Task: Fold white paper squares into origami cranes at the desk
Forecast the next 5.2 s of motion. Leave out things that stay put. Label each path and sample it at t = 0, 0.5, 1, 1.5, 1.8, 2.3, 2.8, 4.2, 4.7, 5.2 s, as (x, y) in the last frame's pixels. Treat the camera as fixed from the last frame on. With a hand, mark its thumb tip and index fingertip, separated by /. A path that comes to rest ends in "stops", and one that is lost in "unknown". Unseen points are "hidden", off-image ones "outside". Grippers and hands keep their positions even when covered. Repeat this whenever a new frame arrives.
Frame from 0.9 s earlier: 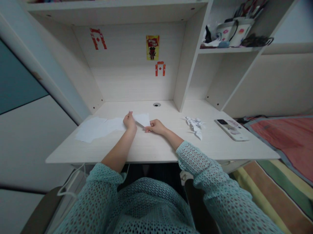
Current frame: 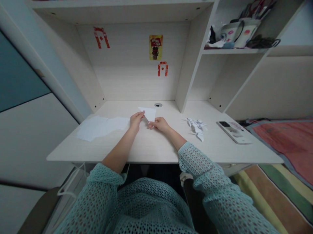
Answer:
white paper square: (149, 113) (152, 109) (146, 108) (151, 109) (146, 109) (150, 114) (154, 117) (151, 113) (156, 114) (152, 118)
left hand: (145, 112)/(144, 114) (149, 114)/(149, 115) (145, 112)/(145, 114) (149, 113)/(149, 115) (144, 111)/(144, 115) (146, 111)/(149, 116) (150, 114)/(151, 115) (147, 113)/(147, 115) (154, 120)/(154, 121) (148, 112)/(149, 111)
right hand: (147, 123)/(149, 124) (155, 114)/(156, 116) (158, 112)/(159, 113) (155, 114)/(155, 116) (155, 113)/(150, 116) (154, 115)/(155, 115) (160, 111)/(159, 114) (155, 116)/(156, 117) (163, 109)/(163, 112) (157, 114)/(157, 114)

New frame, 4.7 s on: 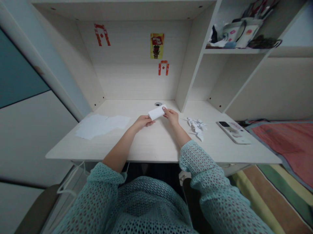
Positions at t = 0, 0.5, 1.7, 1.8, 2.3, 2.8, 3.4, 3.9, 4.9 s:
white paper square: (156, 113) (153, 117) (153, 119) (153, 119) (153, 119) (153, 118) (152, 115) (151, 115) (153, 110)
left hand: (154, 119)/(154, 120) (148, 111)/(149, 111) (153, 115)/(152, 111) (152, 115)/(152, 111) (153, 115)/(153, 111) (153, 115)/(152, 112) (150, 113)/(150, 111) (149, 112)/(148, 110) (153, 115)/(153, 113)
right hand: (164, 108)/(163, 111) (157, 113)/(158, 113) (156, 112)/(157, 109) (156, 112)/(156, 109) (157, 112)/(157, 109) (158, 111)/(159, 107) (153, 115)/(153, 119) (152, 116)/(153, 120) (155, 113)/(155, 119)

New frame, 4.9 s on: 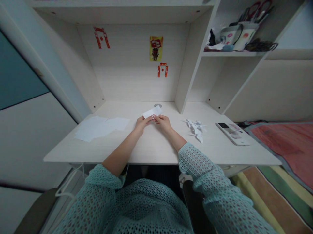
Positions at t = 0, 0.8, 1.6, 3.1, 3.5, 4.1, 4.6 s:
left hand: (153, 116)/(152, 115) (152, 116)/(150, 116) (151, 115)/(149, 114) (143, 110)/(143, 111) (141, 111)/(142, 112) (146, 114)/(147, 114) (151, 115)/(150, 119)
right hand: (154, 115)/(155, 120) (157, 113)/(157, 118) (160, 111)/(158, 116) (149, 122)/(149, 123) (149, 121)/(150, 123) (152, 118)/(154, 121) (150, 119)/(153, 122)

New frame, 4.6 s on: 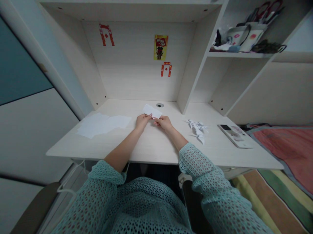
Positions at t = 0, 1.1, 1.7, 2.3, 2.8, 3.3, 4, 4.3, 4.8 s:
left hand: (153, 114)/(151, 118) (152, 115)/(152, 117) (152, 117)/(149, 119) (152, 115)/(150, 115) (158, 120)/(156, 119) (154, 113)/(155, 118) (151, 116)/(150, 118) (151, 115)/(150, 118) (147, 112)/(149, 116)

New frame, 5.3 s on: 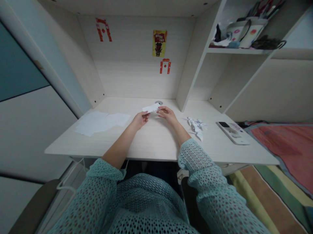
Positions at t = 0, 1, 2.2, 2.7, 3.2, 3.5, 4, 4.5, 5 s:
white paper square: (151, 109) (152, 116) (153, 116) (154, 115) (154, 114) (154, 114) (155, 115) (155, 113) (153, 113)
right hand: (159, 112)/(159, 109) (156, 111)/(156, 107) (158, 110)/(158, 108) (159, 110)/(159, 107) (153, 113)/(154, 112) (153, 113)/(154, 114) (160, 109)/(159, 108) (153, 113)/(153, 115) (152, 114)/(153, 117)

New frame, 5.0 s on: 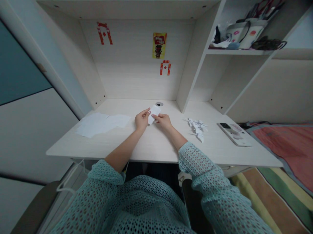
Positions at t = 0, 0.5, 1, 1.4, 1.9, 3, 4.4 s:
white paper square: (153, 114) (152, 114) (156, 109) (154, 110) (153, 111) (155, 110) (148, 116)
left hand: (150, 113)/(150, 109) (148, 112)/(149, 109) (154, 113)/(151, 110) (154, 114)/(154, 115) (154, 114)/(153, 115) (154, 114)/(153, 116) (138, 108)/(140, 109)
right hand: (153, 115)/(153, 119) (152, 116)/(153, 120) (157, 112)/(158, 117) (156, 113)/(156, 117) (164, 109)/(163, 113) (153, 117)/(154, 118) (148, 124)/(150, 125)

